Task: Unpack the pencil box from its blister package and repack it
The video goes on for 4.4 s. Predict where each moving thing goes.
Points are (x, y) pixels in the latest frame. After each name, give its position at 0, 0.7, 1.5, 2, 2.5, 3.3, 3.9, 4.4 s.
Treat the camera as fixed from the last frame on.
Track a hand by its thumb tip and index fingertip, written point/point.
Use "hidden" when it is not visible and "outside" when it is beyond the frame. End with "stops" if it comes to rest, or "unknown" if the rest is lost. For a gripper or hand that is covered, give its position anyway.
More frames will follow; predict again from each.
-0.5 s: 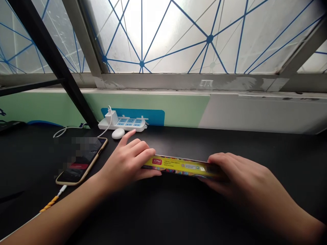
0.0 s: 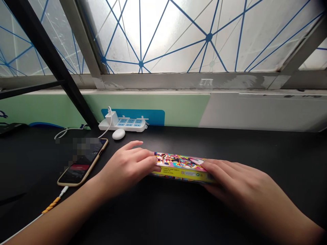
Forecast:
colorful cartoon pencil box: (179, 174) hidden hidden hidden (170, 157) (167, 158) (157, 149) (158, 149)
printed cardboard backing card: (179, 162) (185, 168) (198, 164) (197, 163) (233, 168) (224, 162) (234, 147) (192, 219)
clear plastic blister tray: (179, 174) hidden hidden (146, 162) (167, 158) (166, 159) (159, 150) (161, 150)
left hand: (157, 166)/(154, 166) (153, 158)/(150, 137) (152, 149)/(150, 137) (151, 146)/(147, 139) (139, 141)/(138, 134) (164, 170)/(170, 153) (153, 160)/(160, 145) (153, 143)/(157, 144)
right hand: (209, 178)/(202, 171) (192, 196)/(181, 166) (171, 184)/(164, 158) (163, 192)/(157, 155) (200, 179)/(189, 155) (208, 169)/(186, 156) (249, 155)/(220, 141) (158, 233)/(148, 207)

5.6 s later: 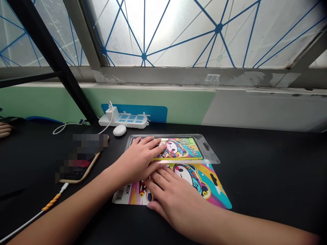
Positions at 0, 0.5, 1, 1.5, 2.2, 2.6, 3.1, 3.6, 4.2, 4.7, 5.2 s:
colorful cartoon pencil box: (168, 148) (167, 147) (168, 149) (166, 149) (176, 192) (169, 193) (172, 192) (181, 205) (181, 194) (181, 192) (178, 190)
printed cardboard backing card: (173, 185) (176, 176) stops
left hand: (160, 161)/(166, 147) (161, 155)/(164, 144) (157, 154)/(157, 139) (152, 150)/(154, 133) (131, 200)/(150, 197) (130, 212)/(136, 174) (131, 210)/(128, 164) (133, 218)/(124, 163) (134, 206)/(136, 175) (136, 198)/(137, 178) (134, 206)/(134, 186)
right hand: (147, 204)/(142, 180) (167, 173)/(163, 171) (184, 159)/(182, 143) (185, 159)/(187, 143) (231, 210)/(217, 208) (213, 214)/(201, 210) (210, 208)/(201, 181) (221, 171)/(218, 175) (217, 202)/(211, 188) (212, 185)/(205, 175) (205, 182)/(200, 178)

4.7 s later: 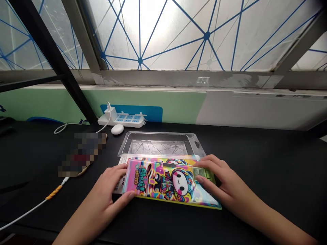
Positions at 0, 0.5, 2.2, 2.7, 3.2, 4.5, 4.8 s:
colorful cartoon pencil box: (171, 182) (168, 180) (174, 184) (170, 181) (170, 173) (159, 139) (161, 140)
left hand: (130, 187)/(132, 171) (129, 194)/(129, 178) (133, 195)/(136, 172) (114, 184)/(126, 162) (132, 185)/(122, 150) (139, 143)/(138, 131) (144, 146)/(147, 139)
right hand: (198, 175)/(193, 168) (192, 172)/(188, 170) outside/(203, 212) (217, 190)/(208, 164) (207, 191)/(209, 159) (183, 149)/(180, 142) (176, 184)/(169, 171)

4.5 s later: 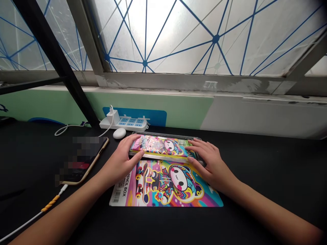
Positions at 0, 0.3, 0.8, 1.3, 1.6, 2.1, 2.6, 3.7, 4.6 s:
colorful cartoon pencil box: (163, 147) (166, 148) (161, 148) (155, 146) (155, 148) (151, 157) (154, 158) (172, 166) (172, 168)
printed cardboard backing card: (167, 184) (167, 184) (171, 196) (180, 210) (189, 204) (218, 171) (228, 169) (223, 175) (208, 175)
clear plastic blister tray: (166, 148) (169, 149) (163, 148) (157, 147) (158, 149) (152, 158) (154, 159) (170, 167) (172, 168)
left hand: (142, 150)/(141, 137) (148, 155)/(152, 147) (162, 150)/(157, 137) (156, 149)/(154, 137) (154, 147)/(154, 141) (159, 154)/(157, 149) (159, 155)/(159, 148) (157, 140)/(161, 145) (132, 124)/(144, 129)
right hand: (190, 158)/(186, 150) (184, 199)/(175, 183) outside/(171, 198) (178, 185)/(185, 181) (190, 173)/(200, 171) (205, 150)/(206, 153) (208, 150)/(212, 156) (203, 152)/(206, 158) (189, 167)/(188, 151)

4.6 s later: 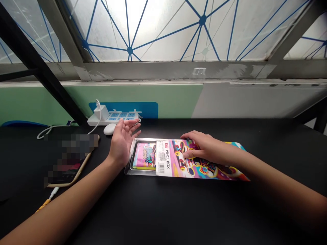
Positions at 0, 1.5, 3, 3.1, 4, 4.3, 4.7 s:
colorful cartoon pencil box: (166, 157) (175, 142) (175, 148) (172, 148) hidden hidden hidden
printed cardboard backing card: (200, 159) (178, 148) (177, 131) (175, 131) (172, 147) (170, 148) (173, 149)
clear plastic blister tray: (166, 157) (176, 141) (176, 148) (175, 147) hidden hidden hidden
left hand: (122, 117)/(135, 121) (157, 150)/(145, 151) (159, 149)/(156, 125) (151, 139)/(146, 119) (161, 158)/(160, 154) (161, 160)/(158, 151) (137, 140)/(138, 129)
right hand: (182, 154)/(181, 139) (205, 146)/(217, 150) (197, 157)/(198, 130) (197, 157)/(199, 130) (196, 157)/(188, 148) (193, 160)/(185, 149) (191, 164)/(185, 147)

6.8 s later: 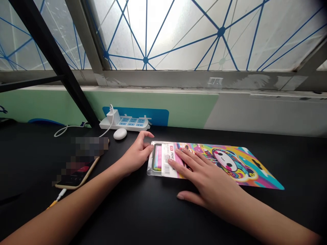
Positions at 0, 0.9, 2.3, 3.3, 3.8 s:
colorful cartoon pencil box: (159, 158) (156, 153) (171, 156) (169, 149) (171, 149)
printed cardboard backing card: (219, 164) (214, 161) (234, 169) (260, 229) (189, 187)
clear plastic blister tray: (156, 159) (154, 154) (170, 156) (175, 150) (175, 149)
left hand: (155, 145)/(153, 138) (144, 142)/(146, 140) (166, 155)/(166, 149) (160, 151)/(159, 145) (161, 153)/(160, 147)
right hand: (179, 189)/(170, 162) (201, 172)/(191, 157) (190, 170)/(174, 157) (217, 240)/(188, 213) (150, 200)/(140, 177)

